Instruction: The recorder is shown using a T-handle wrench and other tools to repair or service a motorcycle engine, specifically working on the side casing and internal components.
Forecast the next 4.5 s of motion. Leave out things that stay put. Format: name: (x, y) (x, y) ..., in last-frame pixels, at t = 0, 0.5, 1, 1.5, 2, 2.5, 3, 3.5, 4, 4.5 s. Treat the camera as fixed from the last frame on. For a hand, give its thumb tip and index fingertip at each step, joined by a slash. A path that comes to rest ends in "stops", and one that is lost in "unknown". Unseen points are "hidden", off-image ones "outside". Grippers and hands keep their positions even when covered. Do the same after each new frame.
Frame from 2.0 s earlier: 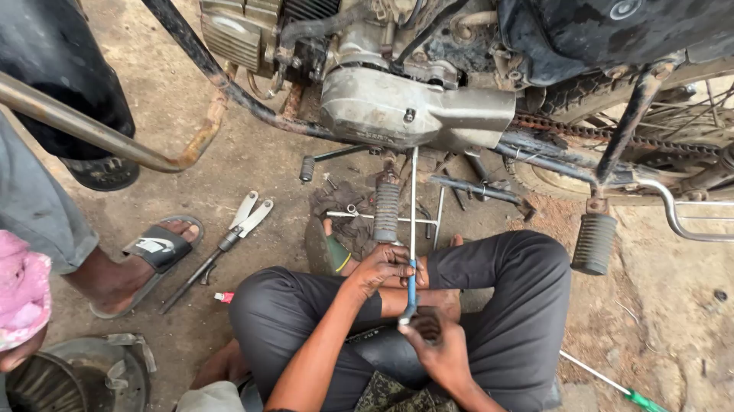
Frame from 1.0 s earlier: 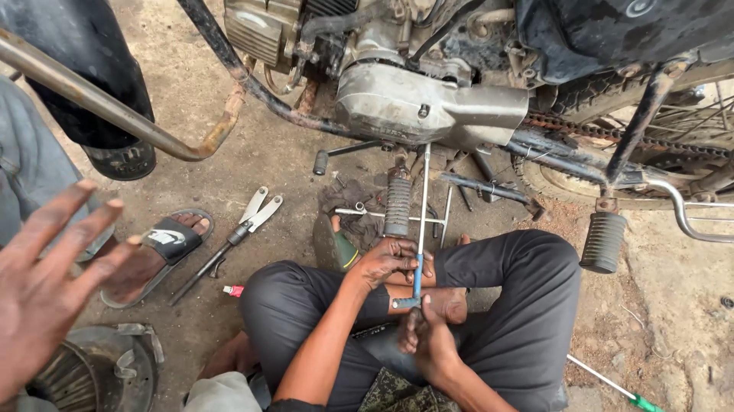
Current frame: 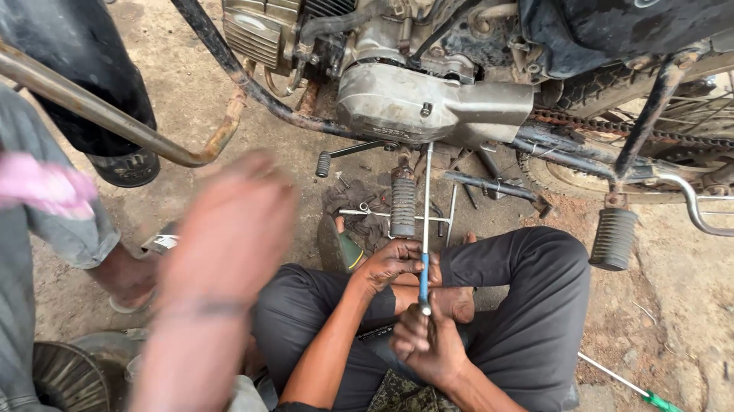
left hand: (424, 268)/(435, 261) (424, 273)/(429, 263) (424, 273)/(430, 268) (432, 278)/(440, 275) (427, 280)/(433, 274) (425, 274)/(433, 273) (426, 272)/(429, 270) (426, 277)/(434, 269) (423, 118)/(418, 123) (419, 115)/(413, 121)
right hand: (437, 291)/(418, 318) (429, 311)/(415, 307) (432, 316)/(431, 318) (451, 301)/(421, 316) (414, 323)/(425, 308) (438, 301)/(417, 335) (402, 317)/(420, 301) (418, 302)/(400, 299) (432, 320)/(415, 355) (401, 269)/(395, 273)

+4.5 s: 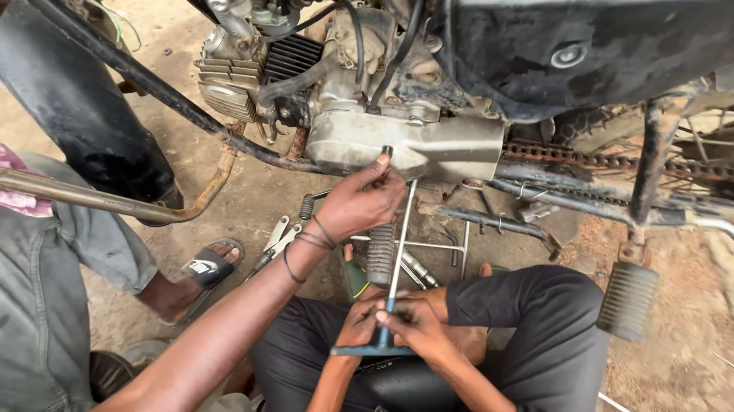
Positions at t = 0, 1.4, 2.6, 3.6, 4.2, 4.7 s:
blue T-handle socket wrench: (395, 280) (397, 280) (402, 287) (414, 285) (420, 281) (419, 290)
left hand: (376, 160)/(366, 168) (370, 160)/(371, 170) (377, 359)/(440, 384) (77, 289)/(88, 275) (71, 296)/(87, 287) (74, 313)/(87, 307)
right hand: (379, 316)/(375, 319) (380, 313)/(385, 315) (389, 309)/(391, 312) (404, 320)/(405, 316) (390, 177)/(422, 188) (393, 174)/(397, 170)

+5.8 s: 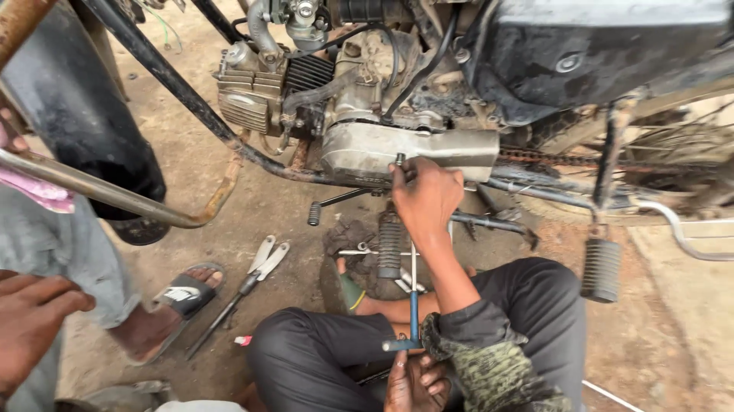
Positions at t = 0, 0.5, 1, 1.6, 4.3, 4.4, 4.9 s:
blue T-handle socket wrench: (414, 277) (420, 281) (416, 274) (395, 278) (437, 302) (439, 301) (418, 305)
left hand: (64, 311)/(82, 298) (73, 294)/(80, 285) (209, 326)/(215, 318) (403, 342)/(409, 323) (378, 142)/(377, 135) stops
right hand: (397, 162)/(408, 169) (401, 159)/(402, 167) (442, 201)/(434, 202) (399, 372)/(401, 330) (449, 375)/(450, 340) (443, 363)/(443, 329) (402, 372)/(410, 318)

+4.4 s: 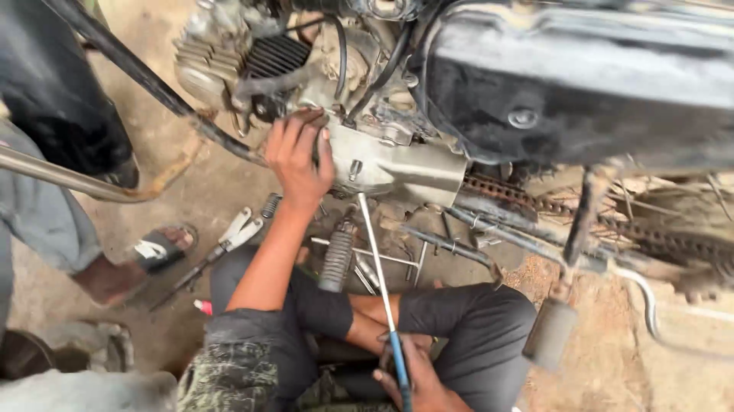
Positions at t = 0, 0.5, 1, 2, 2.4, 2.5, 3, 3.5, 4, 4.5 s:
blue T-handle socket wrench: (388, 311) (352, 324) (367, 325) (388, 319) (386, 314) stops
long engine cover bolt: (354, 171) (354, 171) (354, 171) (354, 171) (353, 175) (352, 176) (348, 188) (289, 243) hidden hidden
left hand: (323, 131)/(322, 122) (320, 131)/(317, 120) (323, 127)/(319, 117) (368, 187)/(352, 167) (370, 177)/(347, 177) (370, 185)/(343, 180) (361, 206)/(338, 196) (282, 225)/(286, 228) (349, 170)/(322, 140) (326, 136)/(330, 109)
right hand: (375, 377)/(382, 343) (328, 380)/(349, 325) (388, 361)/(388, 344) (412, 332)/(399, 339) (409, 331)/(397, 338) (410, 331)/(397, 337) (402, 329)/(397, 335) stops

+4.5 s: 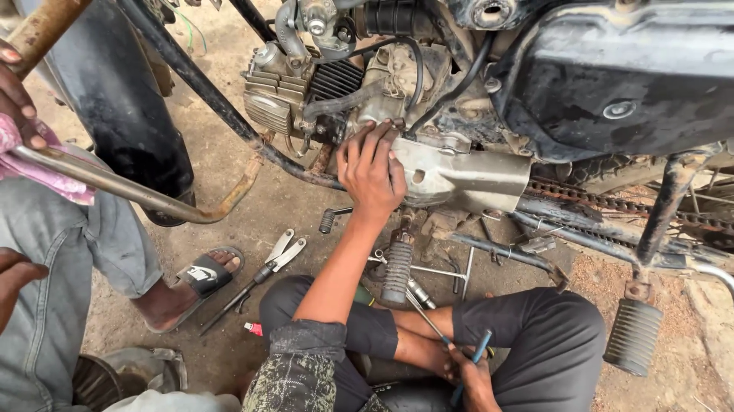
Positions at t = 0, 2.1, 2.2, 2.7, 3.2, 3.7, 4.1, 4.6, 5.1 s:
blue T-handle socket wrench: (435, 328) (398, 308) stops
left hand: (390, 153)/(393, 128) (410, 134)/(395, 101) (419, 133)/(409, 101) (397, 142)/(389, 115) (387, 138)/(384, 117) (404, 135)/(382, 110) (405, 137)/(384, 104) (405, 141)/(395, 115) (399, 134)/(395, 117)
right hand: (452, 344)/(447, 351) (645, 337)/(643, 314) (661, 355)/(661, 336) (514, 257)/(532, 234) (455, 197)/(475, 133) (475, 185)/(479, 130) (471, 196)/(476, 131) (439, 193)/(464, 133) (422, 183)/(462, 138)

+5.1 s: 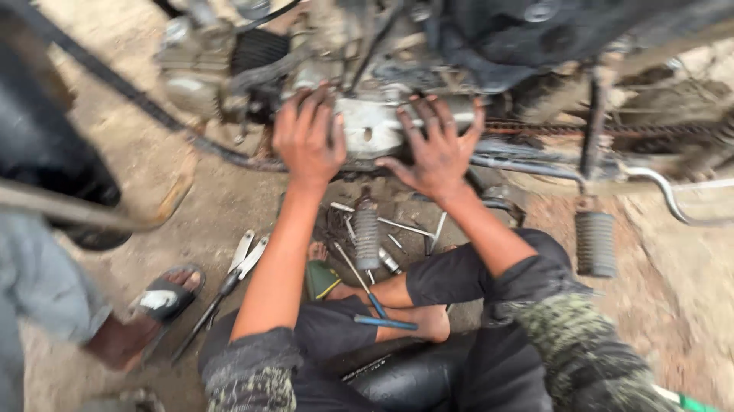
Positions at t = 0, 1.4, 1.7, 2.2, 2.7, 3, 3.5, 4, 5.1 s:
left hand: (340, 115)/(333, 99) (327, 118)/(326, 99) (333, 112)/(331, 96) (330, 112)/(327, 96) (318, 114)/(316, 96) (321, 113)/(318, 98) (332, 118)/(323, 101) (345, 128)/(331, 105) (387, 165)/(325, 99)
right hand: (374, 161)/(403, 109) (428, 130)/(434, 124) (428, 130)/(435, 129) (432, 125)/(436, 124) (434, 117)/(439, 119) (434, 118)/(440, 120) (440, 113)/(443, 117) (439, 116)/(443, 119) (394, 129)/(410, 141)

